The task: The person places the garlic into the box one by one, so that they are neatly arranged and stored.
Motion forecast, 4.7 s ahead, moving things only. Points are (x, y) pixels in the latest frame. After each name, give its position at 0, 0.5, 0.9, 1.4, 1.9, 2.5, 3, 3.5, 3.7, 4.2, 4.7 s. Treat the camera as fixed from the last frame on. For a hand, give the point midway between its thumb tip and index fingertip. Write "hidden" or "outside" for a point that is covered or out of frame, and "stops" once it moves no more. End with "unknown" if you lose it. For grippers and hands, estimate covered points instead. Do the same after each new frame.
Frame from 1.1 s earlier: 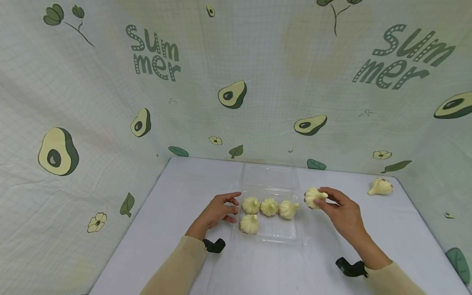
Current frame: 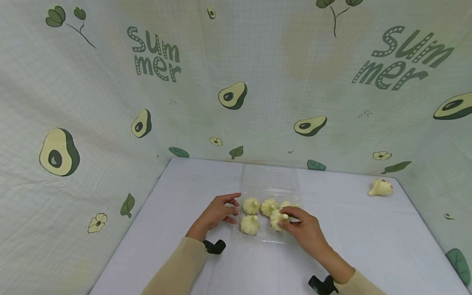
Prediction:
white garlic bulb: (278, 220) (273, 225) (271, 229) stops
right hand: (281, 220) (275, 225) (272, 230) (274, 231) (274, 230) (275, 232) (276, 231) (275, 230) (274, 230) (272, 229) (270, 227)

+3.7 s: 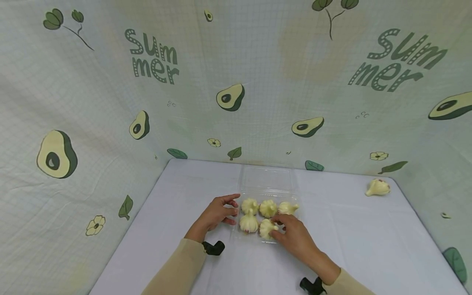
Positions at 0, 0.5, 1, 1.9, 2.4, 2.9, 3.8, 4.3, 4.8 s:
right hand: (273, 231) (271, 230) (269, 228) (286, 217) (304, 205) (339, 189) (377, 179) (388, 179) (388, 179)

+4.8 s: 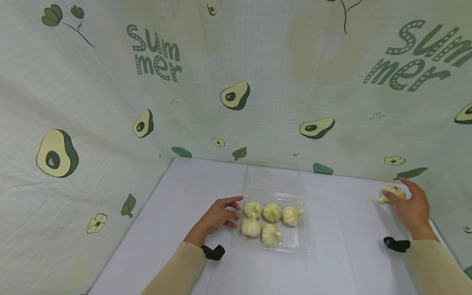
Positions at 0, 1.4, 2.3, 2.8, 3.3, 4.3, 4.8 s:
white garlic bulb: (393, 195) (371, 199) (363, 201) (363, 204) (362, 205) (356, 207) (352, 210)
right hand: (405, 187) (380, 198) (370, 200) (372, 204) (369, 204) (366, 207) (361, 208)

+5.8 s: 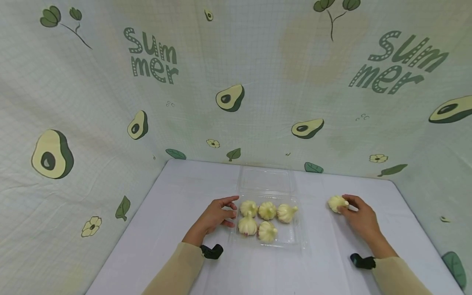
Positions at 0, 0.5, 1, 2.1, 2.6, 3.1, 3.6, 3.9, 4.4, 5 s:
white garlic bulb: (337, 204) (330, 201) (318, 203) (289, 224) (286, 230) stops
right hand: (346, 203) (338, 202) (326, 205) (295, 227) (293, 231) (293, 234) (293, 236) (293, 235) (294, 229) (300, 221)

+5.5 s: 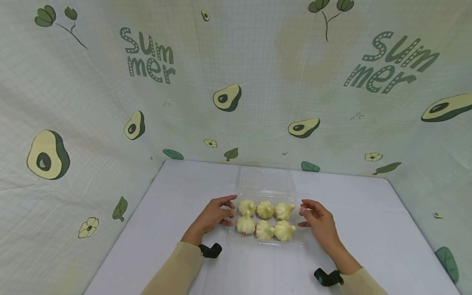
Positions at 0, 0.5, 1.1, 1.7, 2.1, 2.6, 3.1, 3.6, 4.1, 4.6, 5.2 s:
right hand: (305, 207) (304, 195) (298, 194) (298, 195) (297, 196) (298, 197) (298, 197) (299, 200) (299, 201) (298, 203) (300, 204)

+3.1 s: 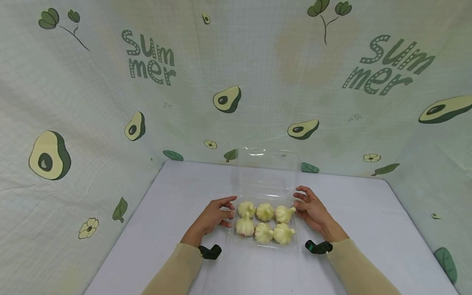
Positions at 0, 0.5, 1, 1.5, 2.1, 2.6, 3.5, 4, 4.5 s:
right hand: (298, 198) (298, 201) (298, 201) (297, 203) (300, 205) (300, 204) (300, 207) (301, 208) (300, 211)

